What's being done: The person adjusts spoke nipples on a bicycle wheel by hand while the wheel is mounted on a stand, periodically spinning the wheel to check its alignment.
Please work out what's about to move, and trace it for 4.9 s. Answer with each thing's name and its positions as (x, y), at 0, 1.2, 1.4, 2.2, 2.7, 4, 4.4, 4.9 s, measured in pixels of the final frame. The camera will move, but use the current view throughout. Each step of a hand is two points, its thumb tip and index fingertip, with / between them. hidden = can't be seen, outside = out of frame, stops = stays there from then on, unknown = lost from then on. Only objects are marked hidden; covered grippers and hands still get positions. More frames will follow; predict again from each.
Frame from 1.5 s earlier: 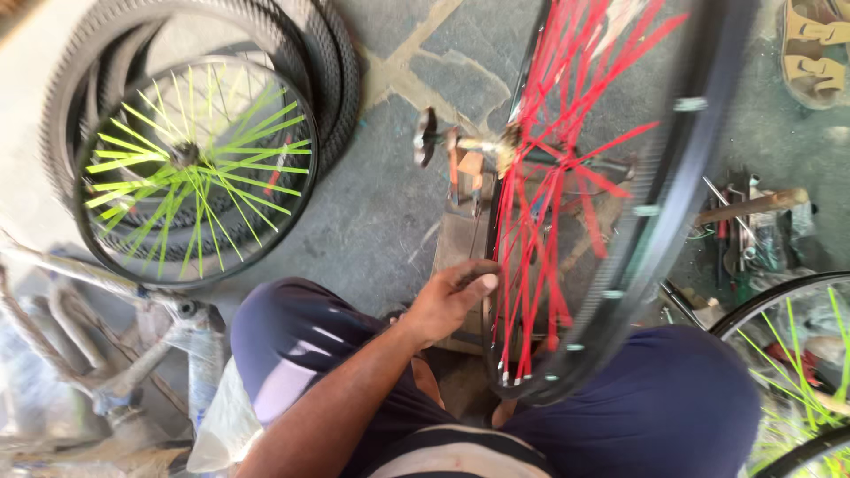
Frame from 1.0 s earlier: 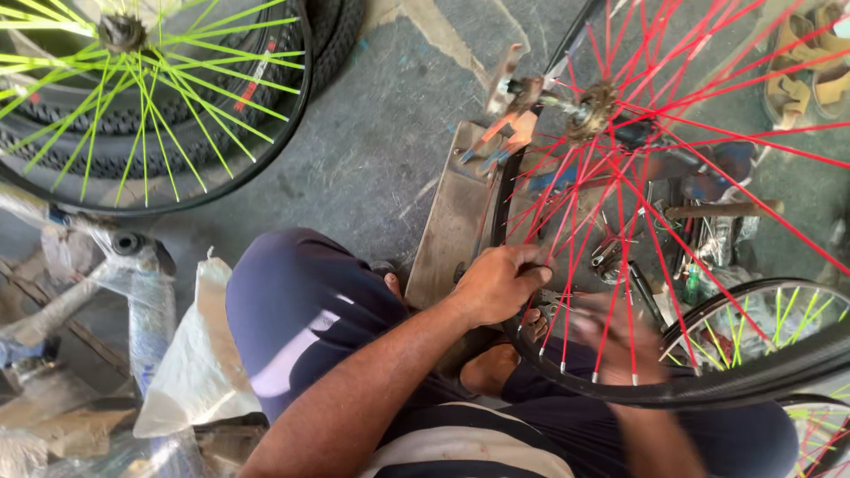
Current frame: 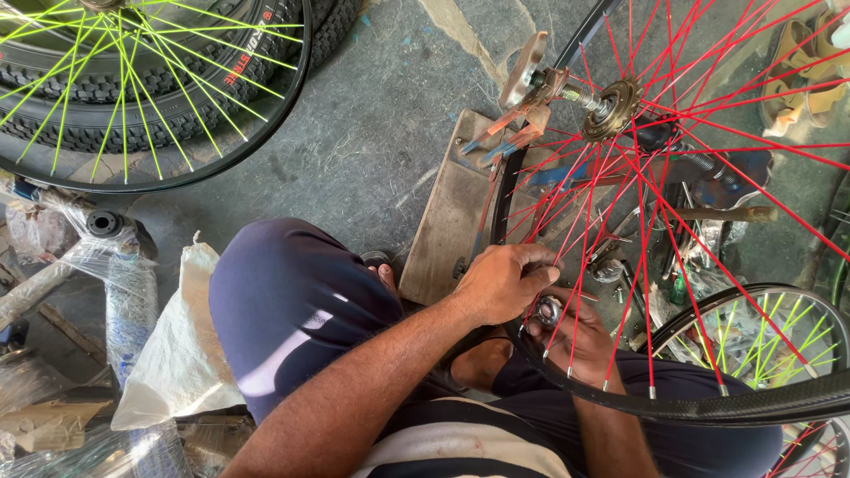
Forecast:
small round metal spoke wrench: (547, 311) (532, 312) (527, 310) (533, 301) (528, 301) (555, 339) stops
left hand: (555, 275)/(553, 264) (532, 335)/(539, 310) (534, 336)/(537, 307) (547, 257)/(538, 236) (545, 288)/(547, 275) (548, 341)/(566, 325) (547, 335)/(529, 289) (556, 351)/(561, 336)
right hand: (549, 311)/(538, 291) (525, 363)/(541, 339) (527, 357)/(538, 342) (543, 306)/(546, 279) (529, 319)/(535, 296) (553, 374)/(560, 357) (520, 351)/(538, 345) (556, 376)/(568, 364)

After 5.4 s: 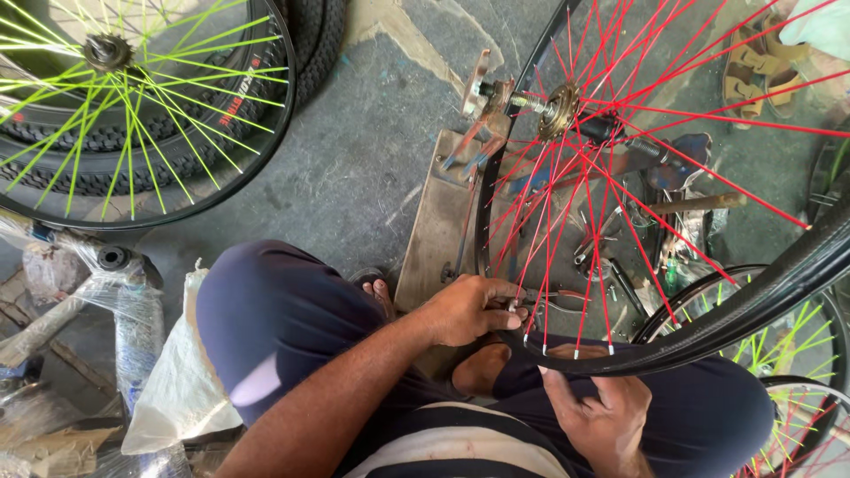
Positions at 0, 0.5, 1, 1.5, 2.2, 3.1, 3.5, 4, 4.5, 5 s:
small round metal spoke wrench: (515, 309) (526, 313) (505, 306) (507, 298) hidden (516, 276) (506, 300) (509, 298) (532, 335) (523, 304)
left hand: (515, 325)/(517, 306) (530, 339)/(523, 315) (527, 278)/(505, 264) (529, 270)/(509, 220) (532, 273)/(508, 225) (515, 259)/(505, 206) (512, 253)/(501, 205) (512, 253)/(502, 205) (531, 273)/(513, 250) (518, 265)/(516, 253)
right hand: (548, 364)/(561, 353) (535, 362)/(546, 343) (508, 305)/(498, 290) (510, 294)/(505, 286) (495, 298)/(503, 274) (519, 280)/(517, 255) (510, 308)/(509, 295) (487, 297)/(503, 290) (554, 338)/(531, 315) (482, 283)/(479, 267)

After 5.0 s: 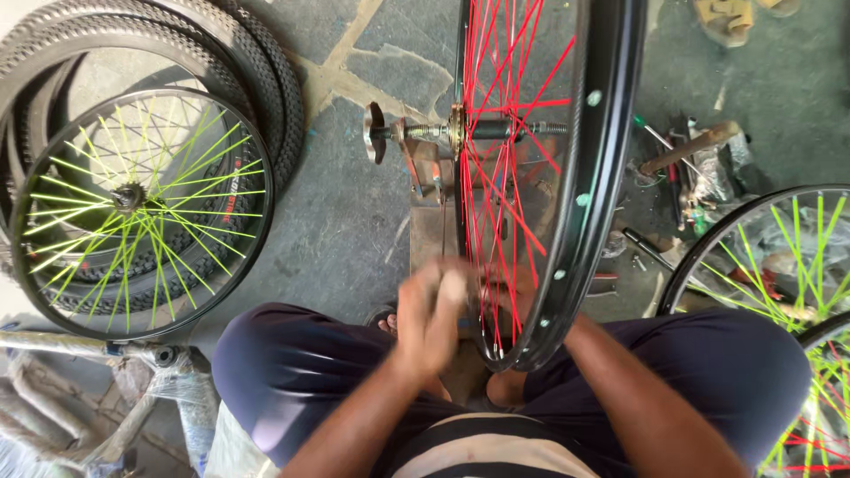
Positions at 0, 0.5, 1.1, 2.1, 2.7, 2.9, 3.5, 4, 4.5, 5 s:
black bicycle wheel with red spokes: (511, 130) (494, 143) (493, 140) (518, 136) (518, 126) (511, 139) (503, 143) (498, 136) (513, 134) (515, 138)
small round metal spoke wrench: (524, 314) (525, 293) hidden (489, 297) (492, 308) (493, 311) (495, 318) (496, 325) (502, 310) (501, 315)
left hand: (471, 286)/(474, 274) (464, 378)/(464, 348) (471, 376)/(468, 344) (477, 275)/(474, 265) (503, 320)/(488, 299) (493, 306)/(479, 285) (514, 324)/(485, 305) (505, 348)/(489, 321) (491, 296)/(488, 286) (491, 301)/(491, 285)
right hand: (484, 304)/(477, 289) (527, 295)/(527, 302) (510, 303)/(503, 297) (492, 307)/(489, 283) (503, 351)/(504, 327) (497, 359)/(499, 340) (504, 368)/(499, 357) (528, 337)/(518, 314) (514, 319)/(511, 291) (504, 328)/(501, 302)

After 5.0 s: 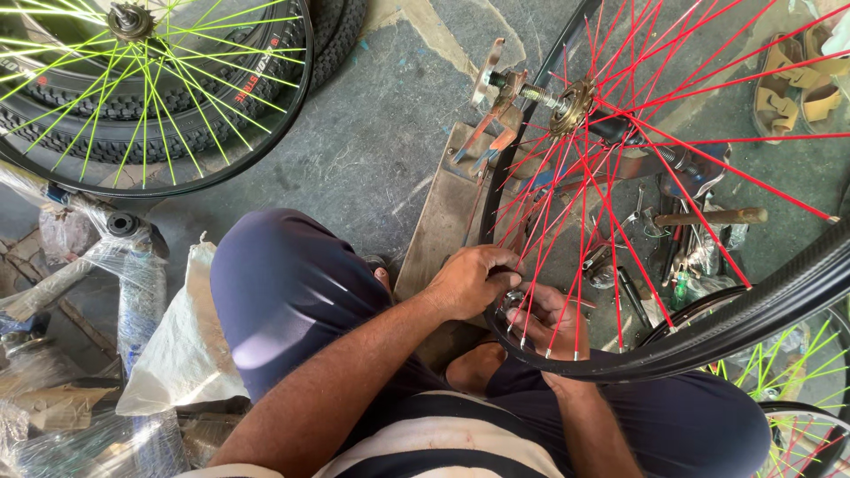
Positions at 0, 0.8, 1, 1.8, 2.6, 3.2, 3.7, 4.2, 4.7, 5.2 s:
small round metal spoke wrench: (513, 299) (530, 327) (528, 323) (509, 299) (524, 274) (534, 257) (538, 259) (529, 261) (528, 261) (516, 283)
left hand: (514, 283)/(517, 266) (519, 318)/(514, 295) (526, 338)/(546, 328) (522, 317)/(509, 289) (503, 315)/(500, 285) (521, 376)/(533, 343) (480, 354)/(491, 320) (487, 354)/(498, 320) (486, 351)/(495, 322) (530, 384)/(528, 343)
right hand: (513, 312)/(515, 286) (517, 358)/(521, 341) (528, 363)/(540, 347) (526, 354)/(540, 341) (518, 303)/(508, 278) (521, 268)/(532, 244) (527, 266)/(539, 246) (523, 269)/(531, 249) (521, 268)/(530, 248) (522, 278)/(518, 266)

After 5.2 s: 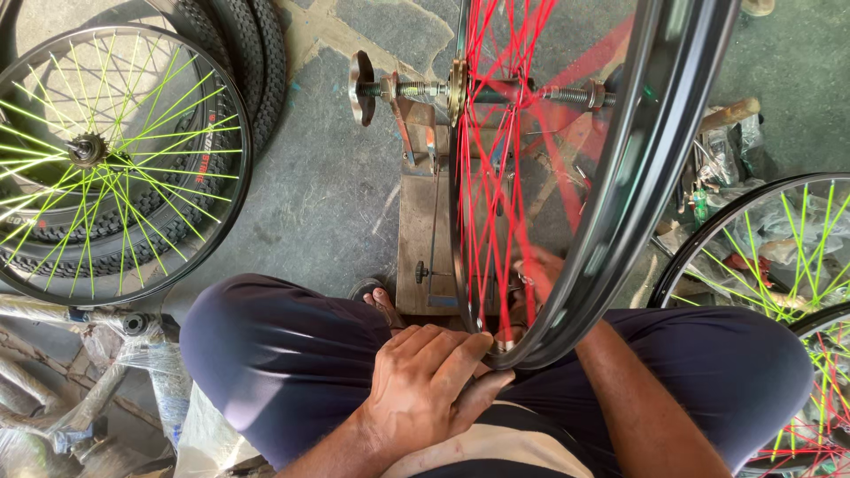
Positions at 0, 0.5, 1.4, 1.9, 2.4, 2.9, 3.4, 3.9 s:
black bicycle wheel with red spokes: (511, 93) (514, 90) (514, 93) (541, 83) (539, 75) (509, 96) (527, 86) (517, 86)
small round metal spoke wrench: (519, 267) (513, 268) (498, 271) (499, 272) (495, 272) (501, 311) (492, 277) (500, 290)
left hand: (501, 381)/(485, 341) (470, 349)/(465, 315) (469, 267)/(465, 251) (493, 251)/(490, 244) (506, 279)/(488, 256) (497, 315)/(516, 305) (498, 291)/(494, 266) (499, 310)/(508, 286)
right hand: (522, 261)/(518, 249) (510, 258)/(507, 271) (499, 270)/(495, 263) (500, 285)/(501, 262) (498, 315)/(499, 285) (516, 348)/(517, 331) (520, 342)/(529, 324) (526, 343)/(537, 320)

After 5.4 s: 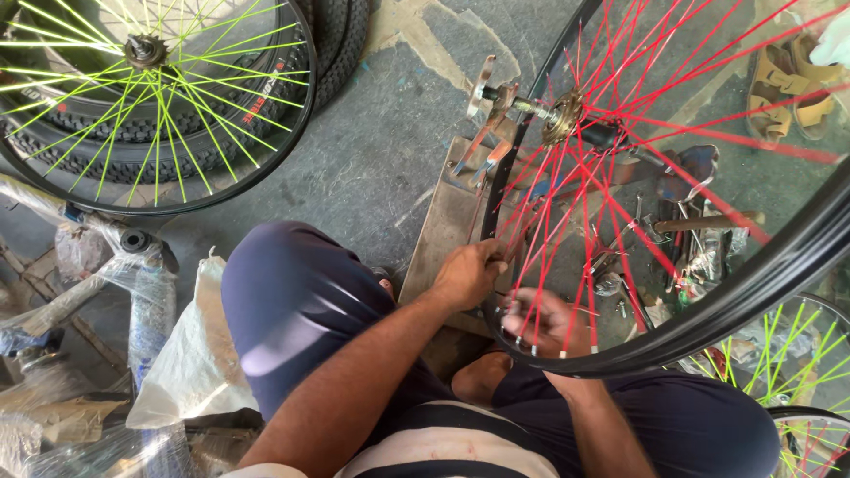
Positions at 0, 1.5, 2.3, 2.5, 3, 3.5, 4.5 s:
black bicycle wheel with red spokes: (600, 135) (600, 137) (570, 133) (634, 130) (595, 135) (591, 130) (602, 132)
small round metal spoke wrench: (511, 308) (502, 308) (518, 288) (521, 283) (529, 273) (528, 270) (506, 282)
left hand: (504, 266)/(504, 250) (518, 316)/(505, 303) (485, 309)/(488, 275) (537, 295)/(526, 278) (488, 360)/(497, 330) (479, 356)/(490, 321) (496, 344)/(501, 312)
right hand: (509, 323)/(510, 296) (505, 350)/(512, 338) (485, 317)/(485, 306) (468, 306)/(471, 291) (519, 283)/(534, 265) (521, 279)/(534, 261) (497, 294)/(501, 269)

